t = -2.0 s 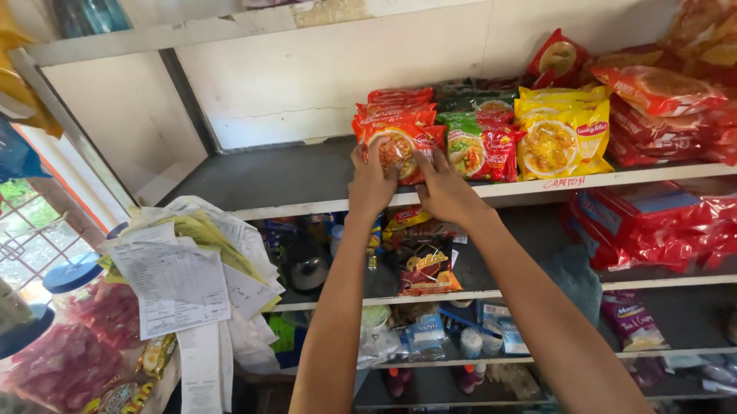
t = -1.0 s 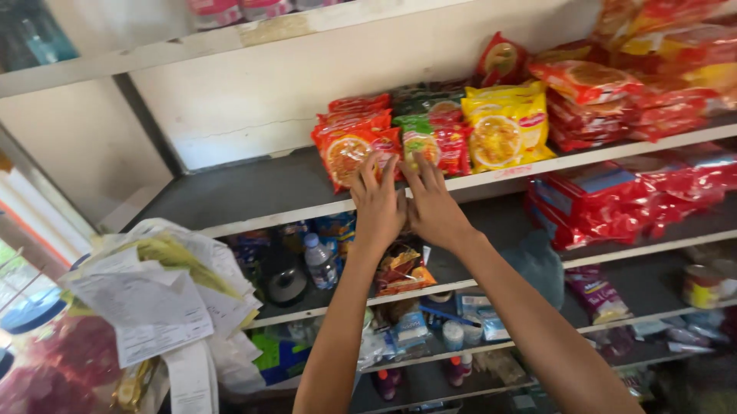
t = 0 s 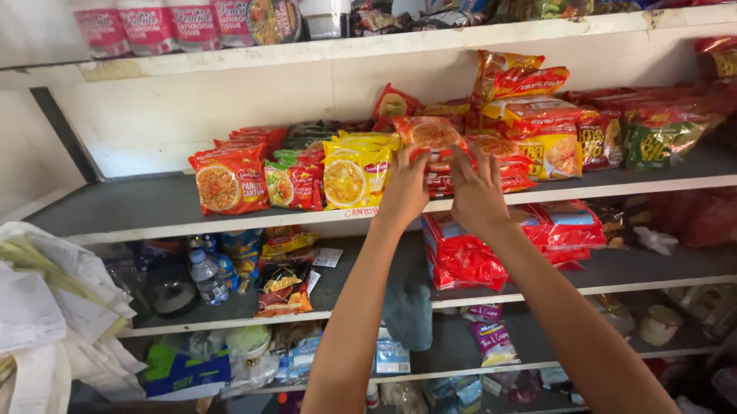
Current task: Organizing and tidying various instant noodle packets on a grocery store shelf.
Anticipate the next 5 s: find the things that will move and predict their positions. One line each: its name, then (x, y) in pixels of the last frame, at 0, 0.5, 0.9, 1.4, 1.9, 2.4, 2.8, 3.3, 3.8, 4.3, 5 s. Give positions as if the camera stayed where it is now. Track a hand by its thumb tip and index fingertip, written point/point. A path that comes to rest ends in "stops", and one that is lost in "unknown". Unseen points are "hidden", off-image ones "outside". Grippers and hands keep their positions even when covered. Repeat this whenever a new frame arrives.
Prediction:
orange-red Pancit Canton noodle packet: (430, 133) (440, 166) (429, 239) (418, 334) (425, 376) (409, 387) (380, 393) (283, 297) (247, 189) (235, 192) (228, 190)
left hand: (419, 185)/(428, 152) (425, 194)/(426, 180) (412, 270)/(385, 246) (383, 336)/(385, 323) (368, 364)/(389, 370) (358, 377)/(364, 385) (327, 382)/(332, 386) (228, 294)/(233, 294) (200, 191)/(196, 183) (228, 218)/(225, 196) (217, 217)/(214, 194)
right hand: (459, 194)/(453, 159) (478, 178)/(483, 171) (441, 263)/(446, 235) (458, 337)/(450, 324) (465, 355)/(448, 360) (449, 365)/(434, 368) (420, 368)/(404, 369) (307, 280)/(311, 279) (270, 180)/(284, 191) (237, 214)/(239, 208) (244, 213)/(250, 207)

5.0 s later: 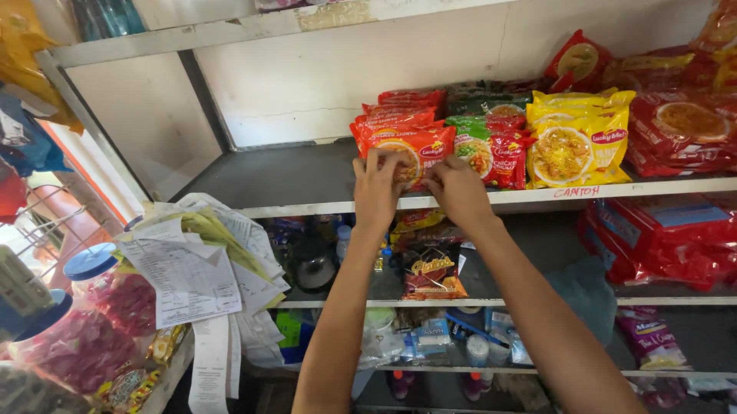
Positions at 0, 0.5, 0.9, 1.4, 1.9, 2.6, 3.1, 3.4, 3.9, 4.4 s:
orange-red Pancit Canton noodle packet: (408, 156) (414, 160) (419, 160) (416, 161) (415, 160) (423, 170) stops
left hand: (402, 187)/(406, 161) (409, 150)/(361, 123) (426, 157)/(367, 123) (408, 153)/(366, 125) (401, 154)/(366, 131) (419, 177)/(393, 152) (514, 213)/(512, 182) (615, 207)/(617, 174) outside (703, 166)/(722, 120)
right hand: (427, 182)/(433, 176) (432, 174)/(440, 169) (436, 173)/(445, 167) (437, 173)/(441, 170) (447, 173)/(449, 158) (475, 187)/(467, 174) (536, 201)/(530, 188) (626, 200)/(624, 181) outside outside

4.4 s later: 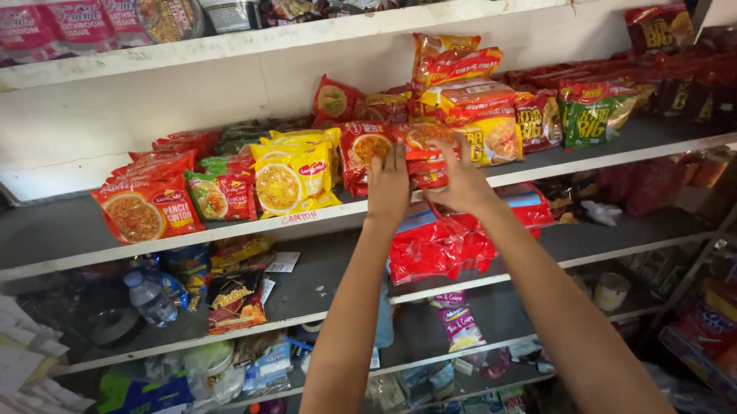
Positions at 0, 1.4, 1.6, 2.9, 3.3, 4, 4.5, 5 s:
orange-red Pancit Canton noodle packet: (428, 139) (427, 136) (423, 139) (377, 312) (367, 326) (340, 336) (276, 334) (175, 252)
left hand: (402, 176)/(396, 140) (401, 155)/(395, 138) (410, 154)/(402, 142) (376, 346)/(345, 309) (363, 358)/(332, 323) (329, 367)/(304, 335) (262, 365)/(243, 330) (165, 297)/(143, 248)
right hand: (425, 197)/(435, 139) (418, 182)/(438, 141) (415, 184)/(433, 145) (404, 325)/(411, 291) (393, 337)/(397, 302) (366, 347)/(371, 310) (301, 358)/(313, 316) (191, 301)/(189, 253)

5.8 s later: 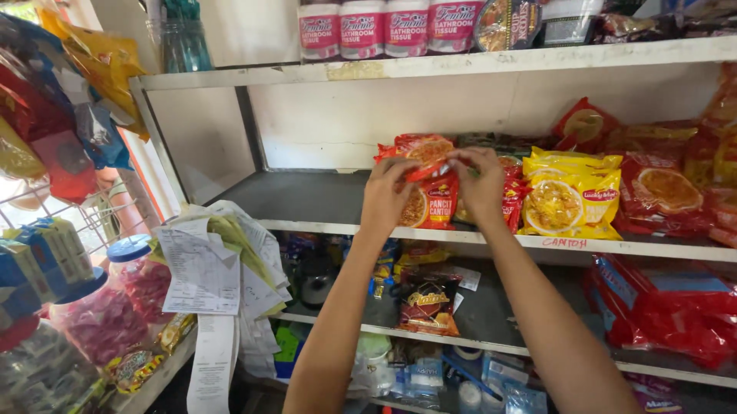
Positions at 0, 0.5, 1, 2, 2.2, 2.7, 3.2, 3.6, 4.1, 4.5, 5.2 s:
orange-red Pancit Canton noodle packet: outside outside outside outside outside outside outside outside outside outside (649, 401)
left hand: (413, 187)/(417, 164) (420, 179)/(410, 161) (418, 177)/(413, 164) (473, 261)/(471, 230) (508, 271)/(505, 238) (698, 285)/(693, 248) outside outside outside (715, 342)/(718, 331) (634, 394)/(613, 380)
right hand: (453, 164)/(453, 154) (427, 196)/(419, 179) (424, 196)/(429, 171) (478, 264)/(483, 229) (515, 276)/(519, 239) (713, 299)/(719, 253) outside outside outside outside outside

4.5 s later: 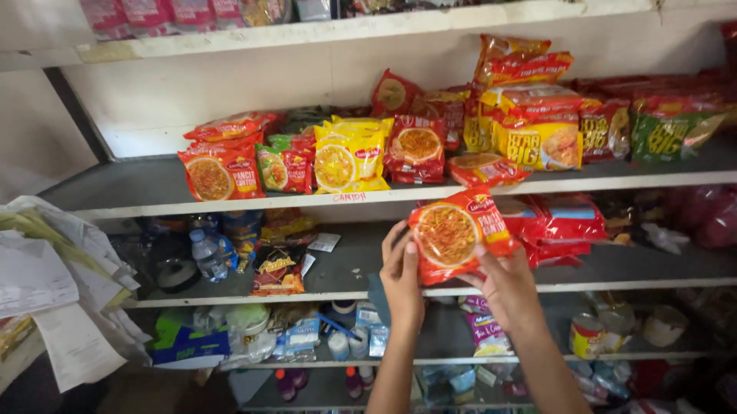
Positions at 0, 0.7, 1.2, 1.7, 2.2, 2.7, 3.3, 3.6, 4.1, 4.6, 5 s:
orange-red Pancit Canton noodle packet: (462, 235) (415, 301) (391, 330) (345, 337) (298, 346) (295, 357) (287, 337) (299, 321) (288, 297) (274, 280) (238, 182)
left hand: (411, 243)/(421, 236) (386, 295)/(380, 289) (346, 318)/(352, 320) (302, 322)/(309, 327) (251, 336)/(255, 338) (259, 332)/(258, 339) (250, 318)/(247, 322) (258, 314)/(243, 303) (258, 321)/(241, 289) (249, 310)/(240, 285) (206, 211)/(193, 187)
right hand: (482, 250)/(490, 233) (461, 300)/(447, 298) (434, 328)/(423, 320) (387, 339)/(376, 340) (345, 345)/(336, 340) (330, 328)/(336, 342) (316, 327)/(321, 314) (311, 330)/(333, 306) (310, 323)/(321, 298) (283, 314)/(287, 287) (250, 214)/(246, 194)

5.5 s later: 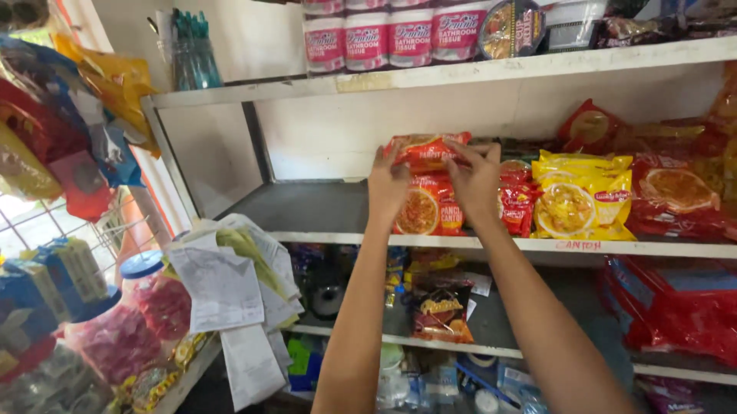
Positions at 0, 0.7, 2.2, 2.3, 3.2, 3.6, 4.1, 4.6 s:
left hand: (405, 165)/(401, 140) (433, 193)/(420, 161) (578, 332)/(572, 291) (609, 339)/(602, 297) outside outside outside outside/(684, 398)
right hand: (447, 162)/(450, 141) (439, 197)/(433, 165) (584, 334)/(581, 288) (615, 340)/(610, 293) outside outside outside outside

